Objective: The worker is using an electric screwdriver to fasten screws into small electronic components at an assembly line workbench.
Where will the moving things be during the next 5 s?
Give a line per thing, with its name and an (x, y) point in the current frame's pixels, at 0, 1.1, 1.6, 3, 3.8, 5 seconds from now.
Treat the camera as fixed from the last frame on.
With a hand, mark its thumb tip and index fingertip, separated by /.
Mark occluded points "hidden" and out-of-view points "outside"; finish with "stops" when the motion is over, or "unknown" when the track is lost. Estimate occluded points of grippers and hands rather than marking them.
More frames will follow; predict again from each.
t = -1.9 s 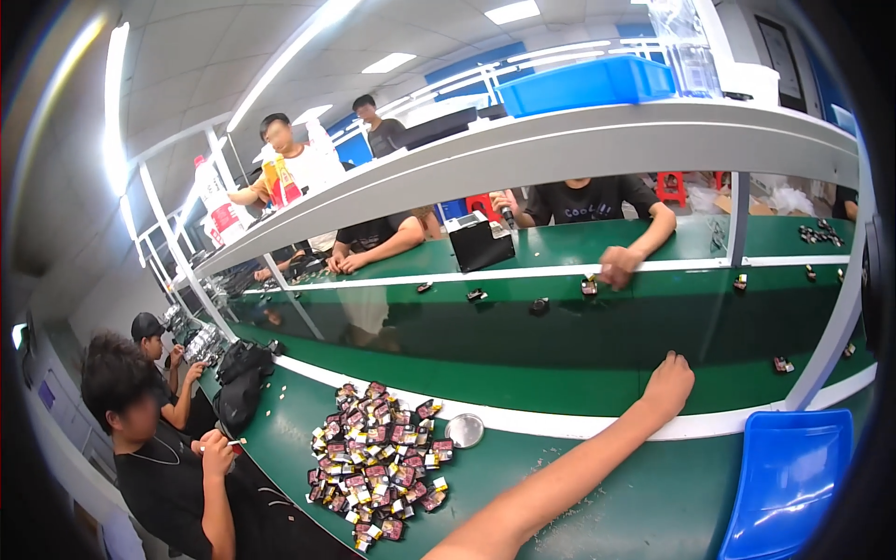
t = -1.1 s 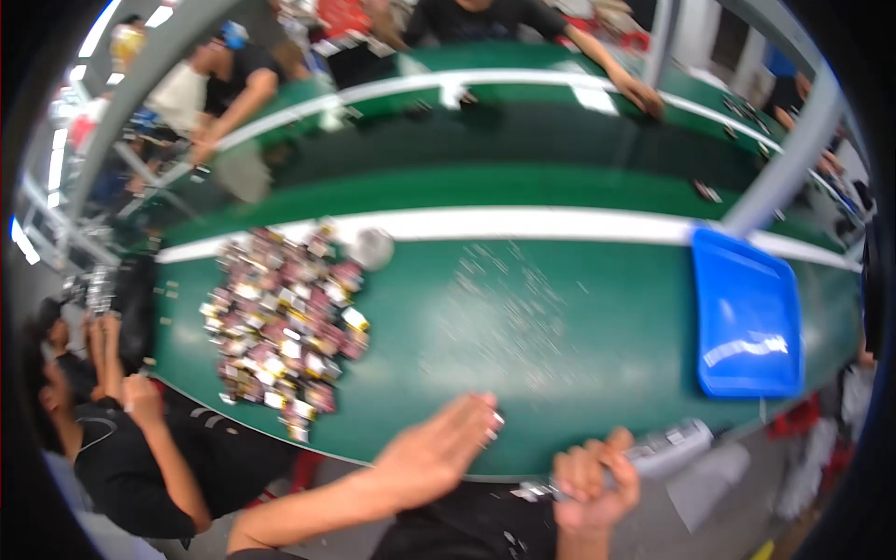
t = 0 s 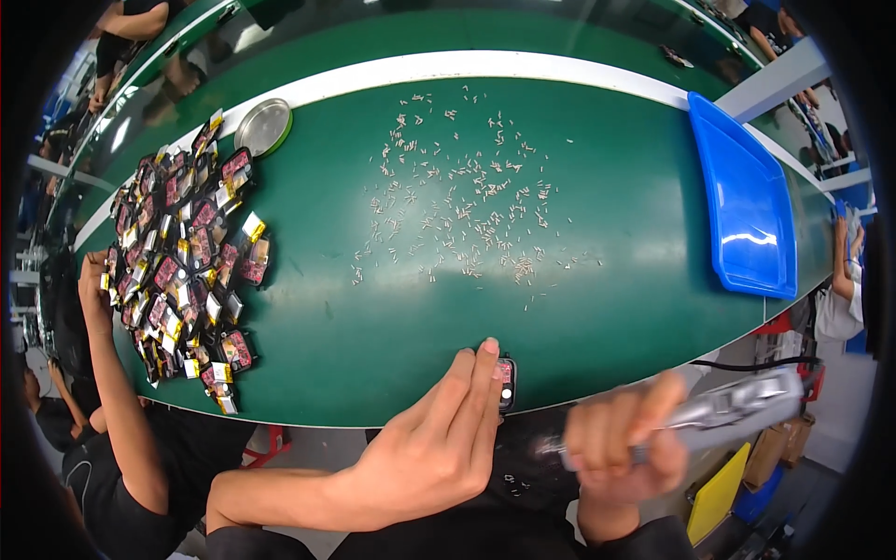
silver electric screwdriver: (686, 424) (706, 353) (713, 365) (678, 364) (700, 425) (691, 337)
left hand: (463, 415)/(480, 376) (465, 416)/(479, 371) (197, 352)/(169, 309) (445, 373)/(445, 376) (501, 430)/(495, 434) (576, 49)/(554, 26)
right hand: (661, 430)/(641, 430) (562, 386)/(566, 373) (714, 366)/(699, 365) (686, 339)/(671, 349) (740, 406)/(715, 414) (670, 322)/(658, 327)

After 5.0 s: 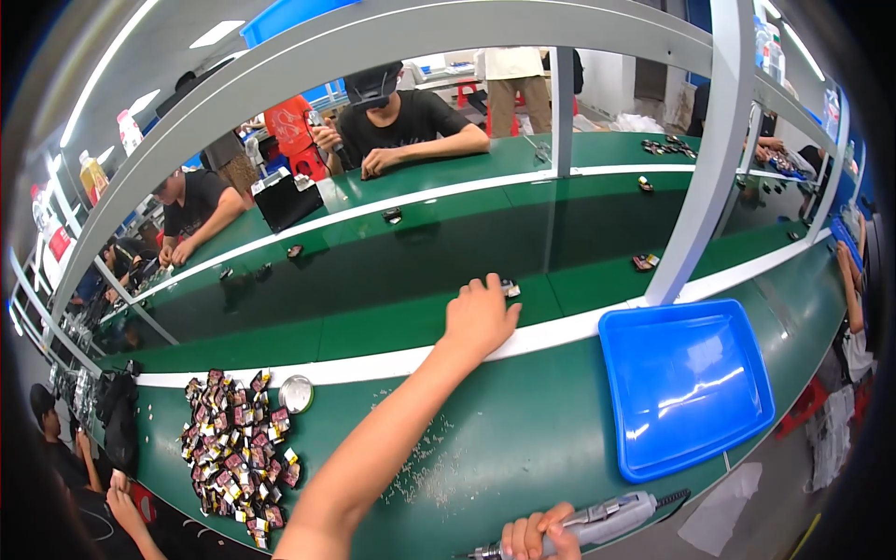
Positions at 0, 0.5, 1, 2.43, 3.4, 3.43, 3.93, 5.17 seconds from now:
silver electric screwdriver: (581, 529) (571, 517) (527, 548) outside (488, 540) (485, 540) (484, 541) (543, 535)
small black and pink electronic component: (508, 290) (477, 401) (429, 535) (435, 555) outside outside (450, 552) hidden
left hand: (512, 307)/(493, 290) (501, 300)/(500, 292) (415, 548)/(415, 513) outside/(424, 554) outside/(425, 556) outside/(425, 556) outside/(433, 553) (352, 449)/(354, 439)
right hand: (557, 522)/(546, 526) (569, 515)/(558, 516) (590, 516)/(577, 517) outside (485, 538)/(487, 544) (480, 538)/(485, 544) (449, 552)/(474, 550) (530, 533)/(522, 532)

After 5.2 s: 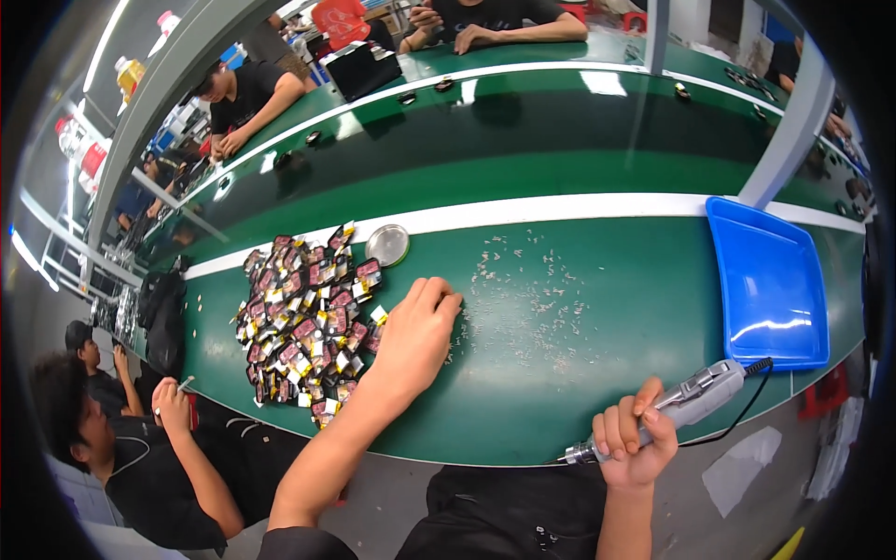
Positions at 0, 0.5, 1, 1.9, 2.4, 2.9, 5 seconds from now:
silver electric screwdriver: (665, 413) (673, 409) (690, 433) (665, 473) (679, 462) (689, 452) (688, 417)
left hand: (453, 312)/(458, 299) (441, 347)/(440, 342) (497, 423)/(497, 424) (521, 481)/(529, 489) (562, 474)/(559, 475) (568, 486)/(569, 479) unknown
right hand: (652, 410)/(645, 408) (645, 410)/(638, 411) (680, 414)/(677, 413) (707, 457)/(691, 456) unknown

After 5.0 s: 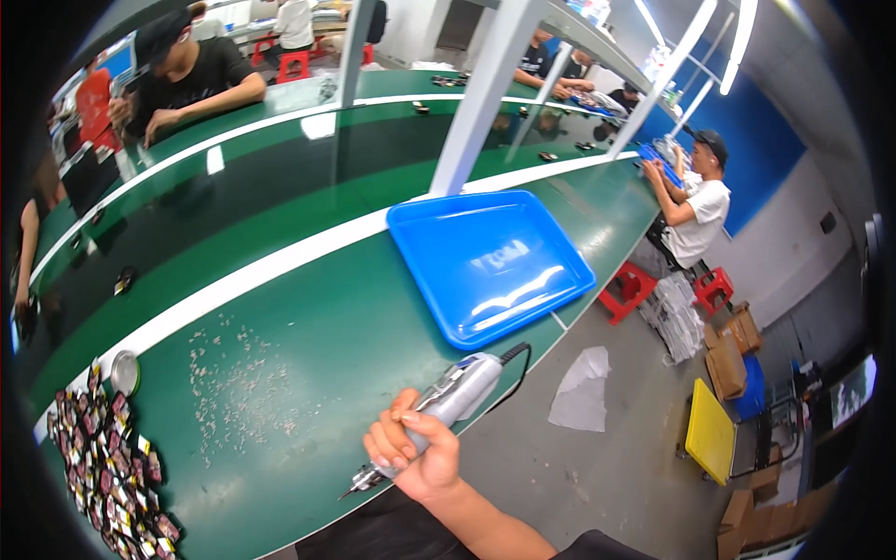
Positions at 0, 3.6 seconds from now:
silver electric screwdriver: (437, 412) (414, 394)
right hand: (406, 415)/(403, 415) (387, 388)/(370, 388)

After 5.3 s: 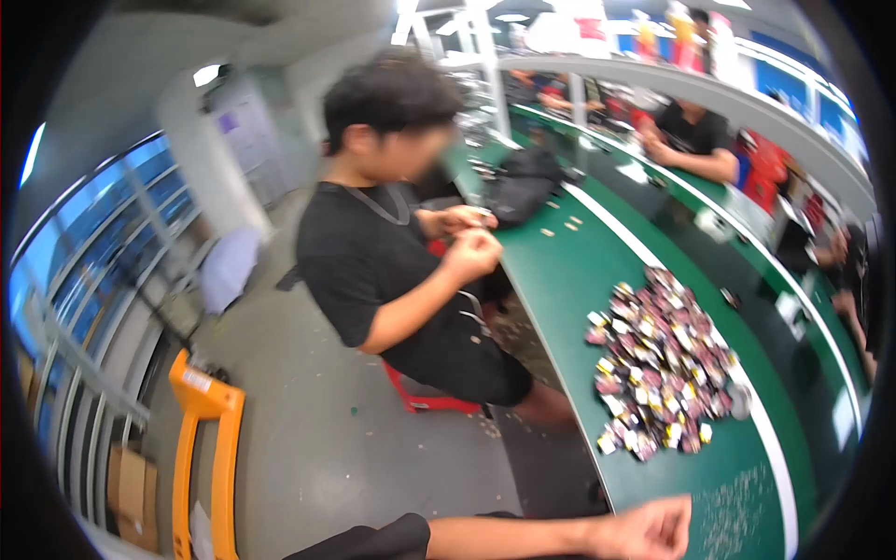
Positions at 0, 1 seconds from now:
left hand: outside/(678, 532) (686, 521)/(679, 494)

